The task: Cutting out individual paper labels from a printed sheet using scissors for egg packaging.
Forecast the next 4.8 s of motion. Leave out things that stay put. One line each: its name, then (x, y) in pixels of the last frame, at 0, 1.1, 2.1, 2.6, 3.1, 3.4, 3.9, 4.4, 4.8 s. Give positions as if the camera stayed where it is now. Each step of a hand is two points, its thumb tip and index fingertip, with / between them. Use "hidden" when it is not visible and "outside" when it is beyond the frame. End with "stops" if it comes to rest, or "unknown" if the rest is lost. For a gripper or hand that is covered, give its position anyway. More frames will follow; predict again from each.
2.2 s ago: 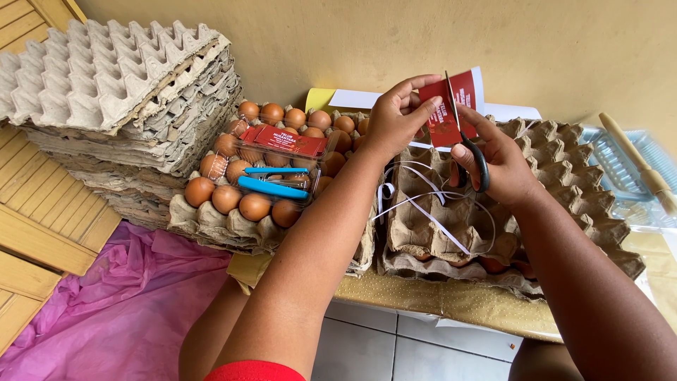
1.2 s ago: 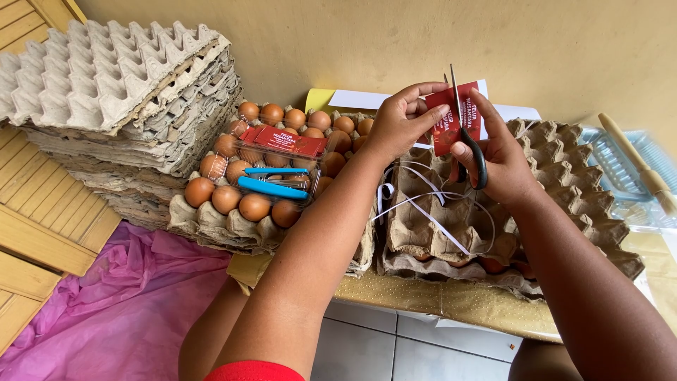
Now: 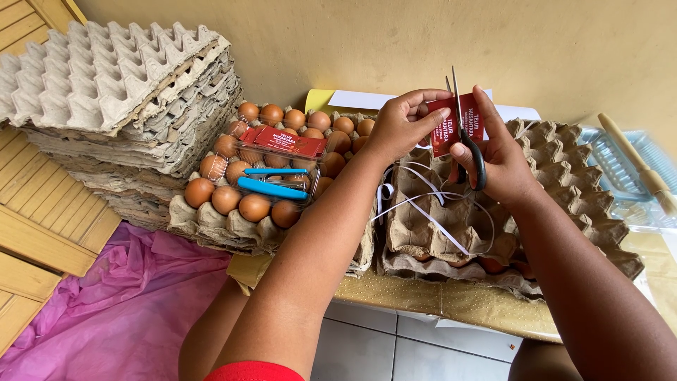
black-handled scissors: (463, 134) (461, 135) (463, 129) (474, 127) (466, 127) (464, 130) (470, 126) (475, 125) (465, 130)
small red paper label: (443, 127) (440, 125) (435, 126) (411, 94) (339, 86) (307, 123) (299, 132) (291, 141) (291, 141)
small red paper label: (472, 116) (469, 115) (473, 109) (469, 117) (463, 115) (460, 117) (460, 118) (451, 117) (415, 97)
short white paper strip: (489, 97) (486, 106) (488, 108) (486, 109) (479, 109) (475, 110) (479, 107) (471, 110) (427, 97)
left hand: (448, 111)/(451, 94) (451, 118)/(463, 123) (450, 113)/(461, 122) (415, 87)/(420, 72) (336, 84)/(327, 41) (299, 111)/(301, 99) (342, 102)/(328, 73) (452, 126)/(449, 105) (407, 106)/(416, 83)
right hand: (451, 149)/(477, 88) (451, 152)/(481, 87) (457, 146)/(479, 98) (462, 132)/(461, 123) (457, 138)/(455, 128) (454, 142)/(451, 129) (473, 129)/(460, 125) (484, 122)/(468, 106) (465, 134)/(464, 102)

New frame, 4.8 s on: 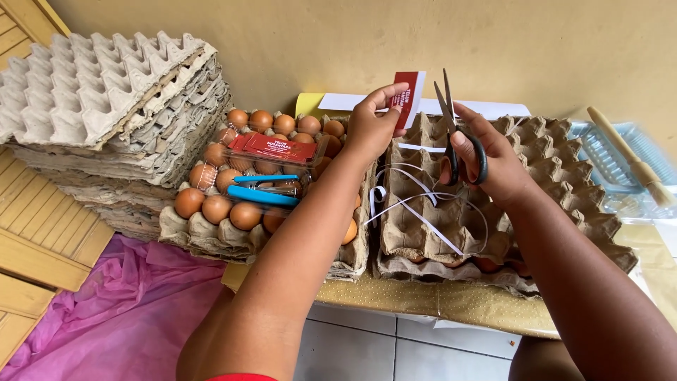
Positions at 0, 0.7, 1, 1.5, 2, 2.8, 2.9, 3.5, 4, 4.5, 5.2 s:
black-handled scissors: (454, 131) (445, 145) (443, 143) stops
short white paper strip: (416, 99) (417, 88) (420, 87) (422, 87) (421, 88) (421, 88) (420, 90) (422, 84) (422, 85) (428, 89) (430, 93)
left hand: (396, 109)/(405, 86) (414, 106)/(398, 73) (421, 114)/(402, 73) (423, 116)/(406, 73) (424, 115)/(404, 75) (409, 105)/(401, 76) (404, 104)/(401, 76) (413, 104)/(377, 72) (412, 105)/(378, 73) (416, 108)/(382, 74) (416, 110)/(386, 75)
right hand: (454, 135)/(452, 104) (435, 159)/(437, 118) (434, 159)/(439, 111) (430, 159)/(436, 112) (428, 161)/(436, 112) (429, 164)/(442, 109) (429, 164)/(442, 109) (432, 159)/(445, 105) stops

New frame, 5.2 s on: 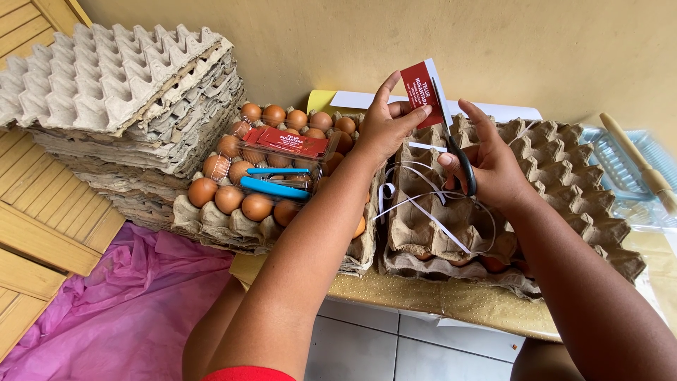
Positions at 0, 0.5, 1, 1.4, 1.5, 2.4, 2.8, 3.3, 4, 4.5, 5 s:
small red paper label: (423, 94) (421, 97) (424, 101) (424, 101) (424, 101) (426, 102) (424, 102) (429, 105) (426, 113) stops
short white paper strip: (441, 92) (439, 95) (444, 100) (443, 100) (443, 100) (446, 101) (444, 101) (449, 104) (444, 109) stops
left hand: (427, 108)/(398, 73) (425, 106)/(401, 73) (430, 111)/(406, 71) (429, 110)/(406, 71) (429, 110)/(405, 71) (431, 111)/(406, 70) (429, 110)/(404, 70) (433, 115)/(412, 74) (426, 107)/(405, 73) (437, 113)/(429, 78) (435, 112)/(426, 78)

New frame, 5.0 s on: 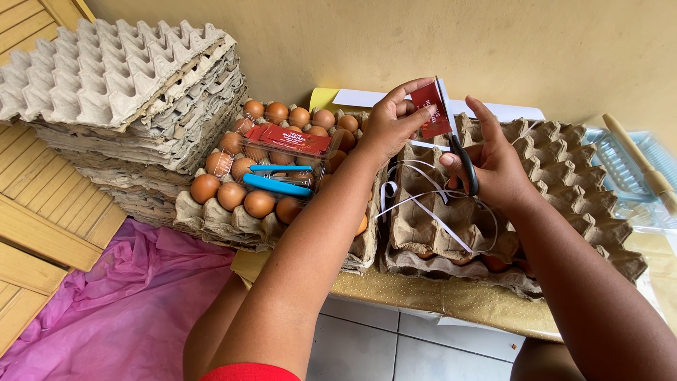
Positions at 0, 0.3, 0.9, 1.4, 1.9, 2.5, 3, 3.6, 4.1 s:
small red paper label: (431, 110) (430, 110) (437, 117) (435, 117) (436, 124) (438, 127) (438, 127) (440, 132) (441, 132)
short white paper strip: (449, 107) (448, 107) (456, 114) (454, 114) (455, 120) stops
left hand: (440, 110)/(431, 76) (439, 110)/(431, 77) (445, 116)/(441, 81) (444, 115)/(438, 83) (435, 105)/(433, 90) (439, 108)/(438, 95) (436, 108)/(435, 95) (445, 112)/(443, 99) (442, 113)/(440, 101)

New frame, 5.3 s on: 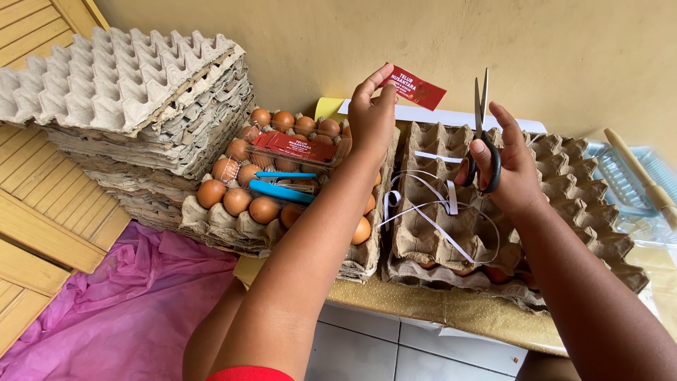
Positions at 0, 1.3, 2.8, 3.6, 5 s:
black-handled scissors: (479, 135) (449, 175) (469, 192) stops
small red paper label: (415, 88) (303, 141) (297, 141) stops
large red printed label sheet: (442, 117) (442, 117) (442, 117) (442, 117) (498, 117)
left hand: (388, 86)/(391, 66) (321, 134)/(319, 135) (444, 174)/(452, 181) (372, 152)/(358, 137) (404, 156)/(394, 141)
right hand: (473, 145)/(489, 106) (459, 195)/(470, 163) (479, 217)/(482, 196) (484, 177)/(485, 158) (424, 119)/(451, 133)

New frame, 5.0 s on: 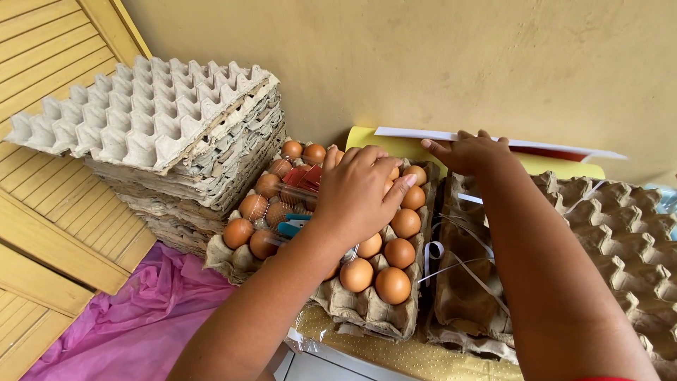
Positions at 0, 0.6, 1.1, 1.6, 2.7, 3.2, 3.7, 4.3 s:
black-handled scissors: (481, 226) (481, 226) (481, 226) hidden (474, 230) (549, 206) (653, 156) (662, 159)
large red printed label sheet: (497, 144) (524, 77) (512, 91) (499, 108) (437, 85) (431, 77) (472, 90) (537, 109)
left hand: (407, 181)/(397, 166) (404, 169)/(387, 131) (404, 134)/(357, 101) (377, 131)/(376, 134) (345, 124)/(346, 136) (340, 121)/(344, 125) (374, 124)/(376, 131) (368, 109)/(375, 108)
right hand: (427, 141)/(454, 154) (572, 32)/(575, 29) unknown

